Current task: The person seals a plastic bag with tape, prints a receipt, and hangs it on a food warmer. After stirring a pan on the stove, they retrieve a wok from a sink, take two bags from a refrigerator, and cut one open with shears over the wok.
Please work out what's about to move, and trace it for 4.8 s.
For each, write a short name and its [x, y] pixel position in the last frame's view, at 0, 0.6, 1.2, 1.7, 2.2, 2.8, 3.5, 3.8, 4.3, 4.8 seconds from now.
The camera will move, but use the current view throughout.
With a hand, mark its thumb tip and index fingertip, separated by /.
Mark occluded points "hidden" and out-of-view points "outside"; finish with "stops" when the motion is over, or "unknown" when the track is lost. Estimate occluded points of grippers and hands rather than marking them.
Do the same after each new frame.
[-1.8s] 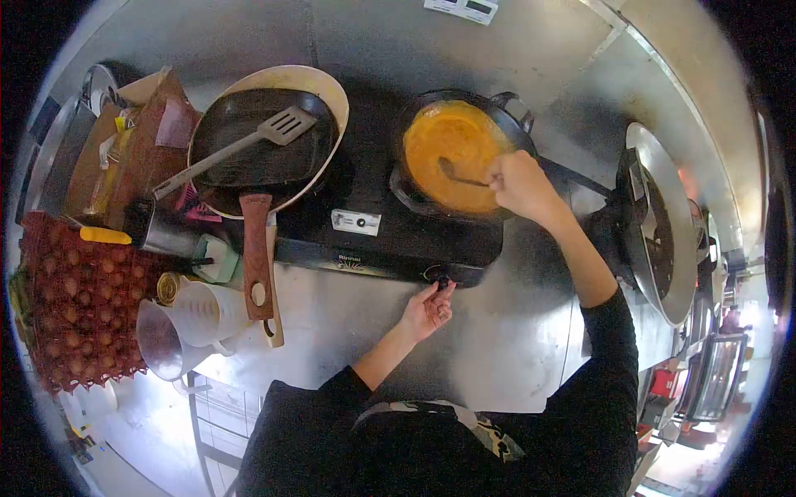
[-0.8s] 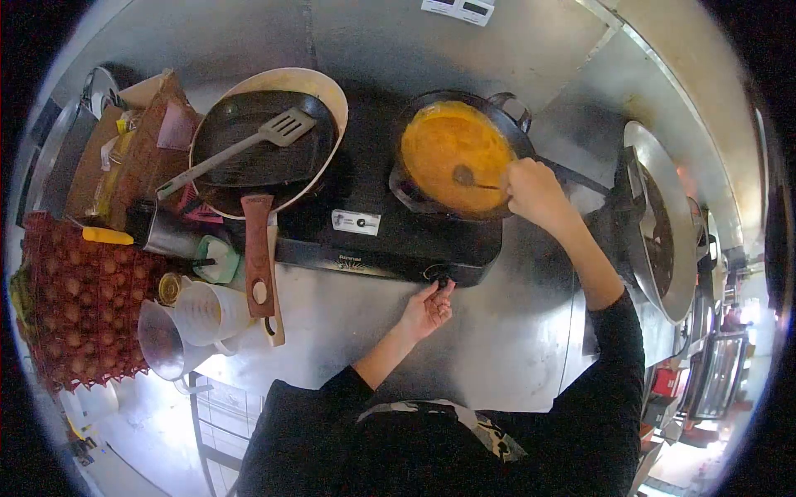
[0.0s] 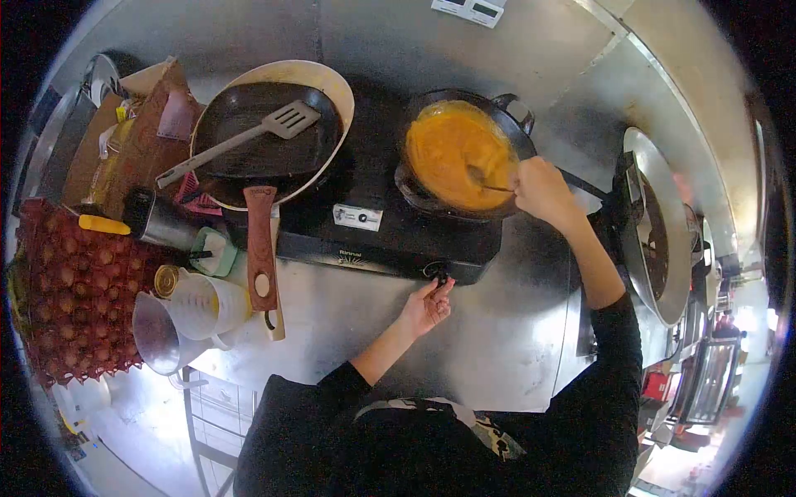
dark long-handled spoon: [491, 186] [493, 177] [479, 146] [464, 174] [494, 163] [465, 150] [461, 175] [480, 166] [500, 170] [477, 192]
right hand: [522, 189]/[522, 185] [517, 179]/[517, 176] [503, 163]/[505, 160] [502, 178]/[495, 176] [518, 172]/[519, 167] [494, 162]/[493, 156] [503, 179]/[494, 176] [514, 170]/[511, 166] [527, 179]/[526, 174] [521, 196]/[511, 190]

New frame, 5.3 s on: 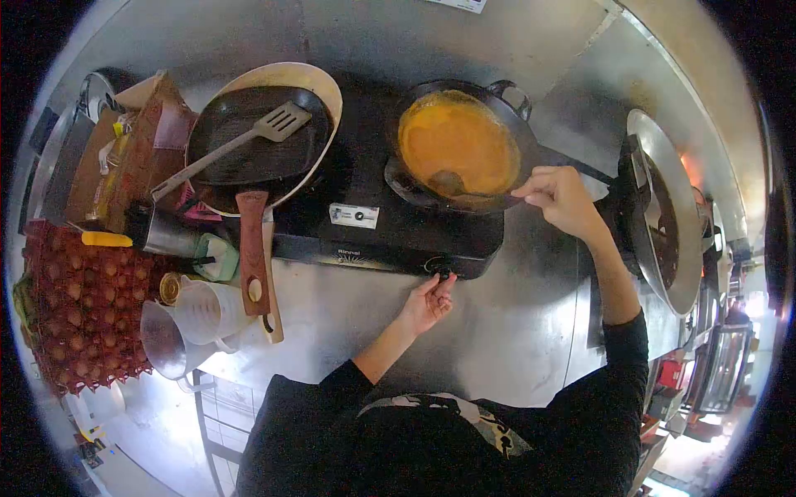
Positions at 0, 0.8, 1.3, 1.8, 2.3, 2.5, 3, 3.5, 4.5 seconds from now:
dark long-handled spoon: [475, 191] [484, 185] [499, 173] [525, 203] [515, 288] [485, 309] hidden hidden hidden
left hand: [434, 275]/[449, 276] [434, 276]/[446, 279] [437, 274]/[444, 280] [442, 274]/[440, 280] [446, 293]/[439, 299] [417, 402]/[402, 399] unknown
right hand: [535, 200]/[523, 193] [538, 205]/[528, 194] [543, 216]/[534, 198] [552, 247]/[548, 230] [520, 323]/[523, 313] [489, 340]/[491, 328] [271, 489]/[260, 490] outside [150, 486]/[151, 485]

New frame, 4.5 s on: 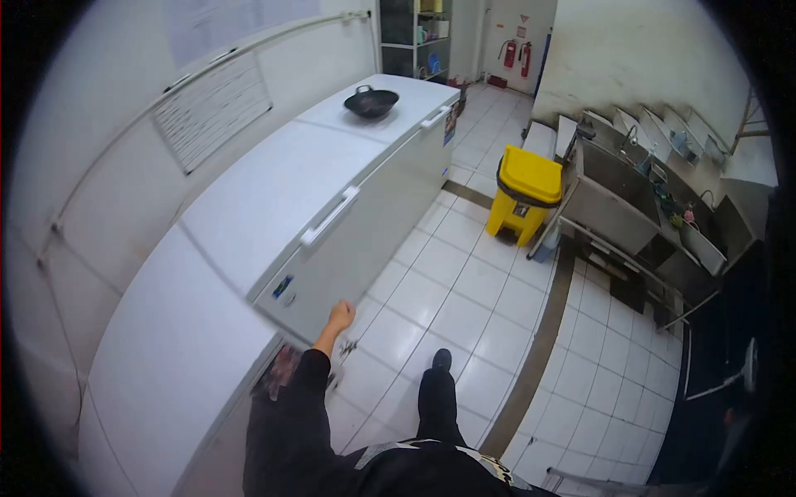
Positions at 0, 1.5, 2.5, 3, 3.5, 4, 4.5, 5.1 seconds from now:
empty black two-handled wok: [371, 102] [404, 85] [408, 73] [400, 77] [423, 70] [447, 74] [513, 87] [603, 144]
left hand: [352, 313]/[346, 308] [417, 93]/[414, 96] [417, 78]/[413, 82] [410, 84]/[409, 88] [434, 80]/[433, 84] [454, 82]/[451, 84] [501, 88]/[501, 92] [586, 137]/[585, 138]
right hand: [491, 455]/[492, 458] [456, 43]/[455, 44] [494, 101]/[495, 103] [499, 114]/[499, 116] [512, 132]/[512, 136] [510, 124]/[509, 127] [517, 133]/[516, 135] [498, 223]/[498, 224]

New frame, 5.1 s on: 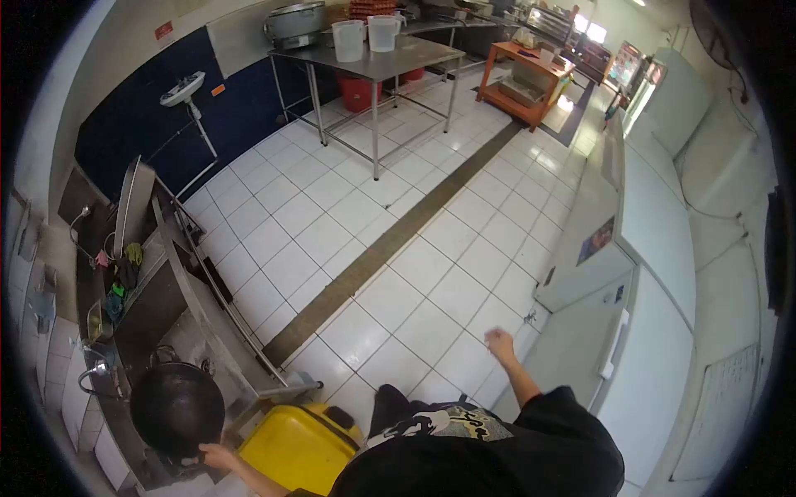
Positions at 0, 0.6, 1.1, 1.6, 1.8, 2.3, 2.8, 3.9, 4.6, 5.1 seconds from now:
empty black two-handled wok: [177, 408] [156, 350] [147, 344] [132, 307] [139, 303] [151, 288] [219, 267] [221, 306] [467, 244] [557, 173]
small square steel container: hidden hidden [38, 254] [43, 278] [49, 259] [76, 245] [122, 277] [141, 248] [251, 343] [603, 215]
small black scoop: hidden hidden hidden [44, 288] [51, 266] [89, 252] hidden [159, 268] hidden hidden
left hand: [200, 444]/[199, 448] [169, 378]/[164, 386] [160, 336]/[167, 339] [136, 279]/[144, 287] [143, 276]/[150, 284] [161, 254]/[168, 263] [235, 226]/[241, 234] [236, 266]/[242, 271] [454, 208]/[462, 217] [538, 159]/[537, 162]
right hand: [486, 336]/[483, 338] [243, 223]/[239, 227] [71, 247]/[67, 252] [52, 282]/[48, 283] [63, 263]/[61, 263] [95, 249]/[92, 250] [121, 264]/[122, 269] [142, 229]/[142, 237] [215, 317]/[223, 332] [602, 220]/[605, 221]

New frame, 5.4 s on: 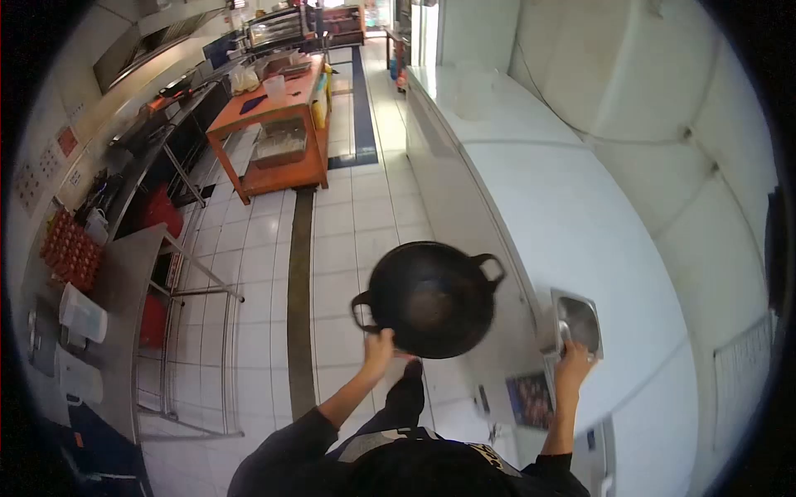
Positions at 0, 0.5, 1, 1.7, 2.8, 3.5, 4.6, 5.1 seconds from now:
empty black two-handled wok: [430, 299] [516, 151] hidden hidden hidden hidden hidden hidden
small square steel container: [575, 324] [562, 225] stops
glass refrigerator door: hidden [413, 30] [413, 30] [413, 30] [388, 9] outside stops
plastic bag of marinated meat: hidden hidden hidden hidden hidden [461, 6] outside outside
left hand: [386, 325]/[385, 314] [495, 148]/[497, 160] [369, 117]/[369, 119] [400, 37]/[401, 39] [372, 9]/[370, 9] [405, 10]/[405, 9] outside outside
right hand: [562, 352]/[564, 347] [558, 164]/[560, 152] [406, 72]/[401, 68] [408, 38]/[407, 39] [414, 13]/[413, 10] [462, 3]/[465, 4] outside [449, 6]/[455, 4]

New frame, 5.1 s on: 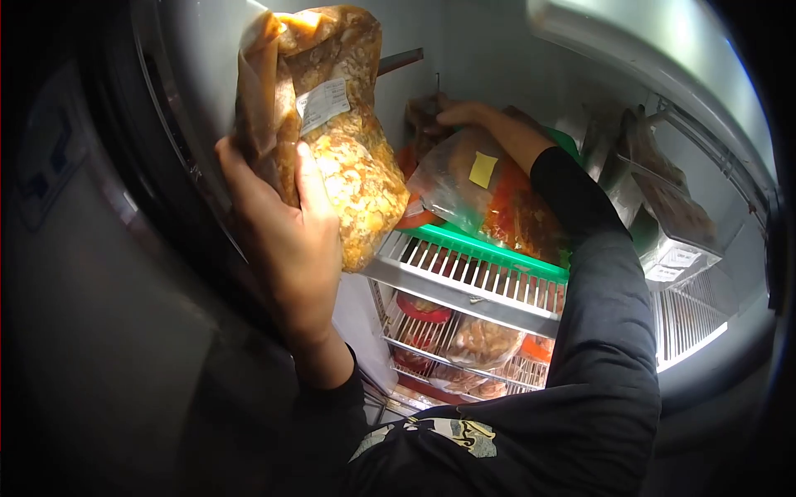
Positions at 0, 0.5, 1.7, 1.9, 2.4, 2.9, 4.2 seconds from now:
plastic bag of marinated meat: [326, 137] [300, 189] outside hidden hidden hidden hidden
plastic bag of marinated meat: [425, 122] [429, 104] hidden hidden hidden hidden hidden
left hand: [303, 147]/[255, 131] [281, 212]/[222, 197] unknown
right hand: [427, 131]/[428, 104] [437, 75]/[429, 61] unknown

